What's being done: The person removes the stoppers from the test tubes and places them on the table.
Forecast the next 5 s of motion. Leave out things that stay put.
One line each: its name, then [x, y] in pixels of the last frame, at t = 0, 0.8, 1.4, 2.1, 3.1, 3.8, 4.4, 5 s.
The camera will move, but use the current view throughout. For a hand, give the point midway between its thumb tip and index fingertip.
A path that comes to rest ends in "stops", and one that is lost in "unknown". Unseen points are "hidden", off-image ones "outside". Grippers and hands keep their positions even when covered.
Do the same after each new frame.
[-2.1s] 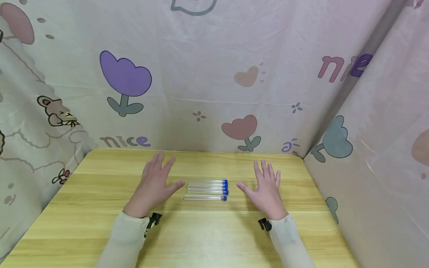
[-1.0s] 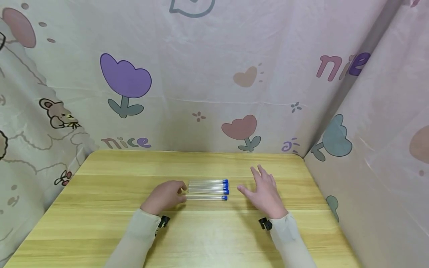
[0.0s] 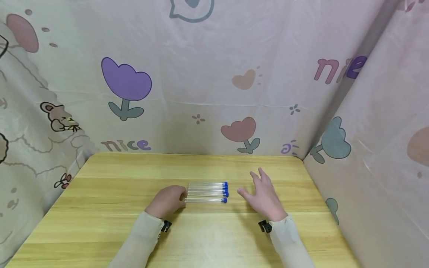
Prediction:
clear test tube: [204, 200] [203, 202] [203, 203] [207, 192] [208, 180] stops
blue stopper: [225, 200] [224, 201] [224, 202] [229, 190] [234, 179] [236, 178] stops
left hand: [179, 203] [179, 206] [179, 208] [184, 202] [181, 185] stops
right hand: [241, 182] [240, 184] [239, 185] [234, 187] [231, 176] stops

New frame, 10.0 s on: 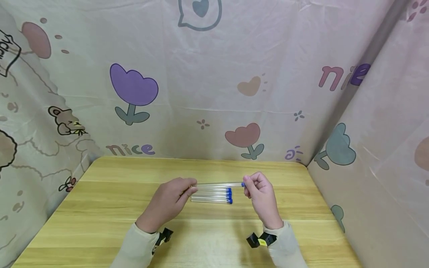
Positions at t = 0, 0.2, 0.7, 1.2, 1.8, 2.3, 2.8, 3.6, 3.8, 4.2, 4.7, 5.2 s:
clear test tube: [219, 185] [218, 185] [216, 184] [217, 182] [217, 184] [217, 184] [217, 183] [215, 187] [215, 191] [215, 198] [213, 203] [212, 206]
left hand: [191, 191] [190, 192] [188, 188] [190, 184] [190, 188] [191, 188] [189, 187] [192, 190] [194, 195] [198, 200] [198, 201] [191, 207]

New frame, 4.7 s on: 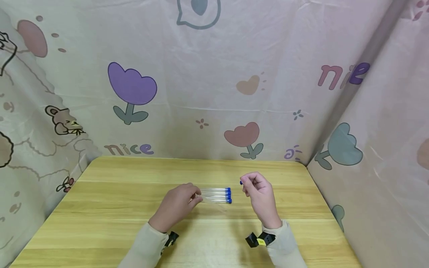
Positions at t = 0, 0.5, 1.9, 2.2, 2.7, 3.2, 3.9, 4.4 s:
blue stopper: [241, 182] [240, 181] [234, 186] [241, 196] [255, 202] [256, 204] hidden hidden
left hand: [197, 201] [190, 206] [186, 206] [187, 207] [186, 207] [187, 207] [184, 205] [184, 199]
right hand: [238, 180] [237, 180] [228, 190] [238, 199] [251, 206] [252, 208] [246, 189] [238, 183]

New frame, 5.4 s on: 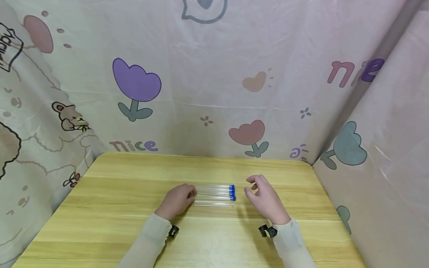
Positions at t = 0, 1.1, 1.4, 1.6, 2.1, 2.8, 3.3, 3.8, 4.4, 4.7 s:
clear test tube: [214, 198] [217, 188] [217, 181] [219, 180] [220, 179] [224, 183] [221, 186] stops
blue stopper: [233, 198] [238, 187] [241, 180] [244, 178] [249, 179] [250, 183] [248, 187] stops
left hand: [190, 200] [192, 190] [191, 186] [191, 184] [192, 183] [195, 187] [193, 188] [192, 189] [195, 192] [195, 192]
right hand: [242, 187] [242, 186] [243, 183] [246, 182] [247, 184] [249, 182] [244, 183] stops

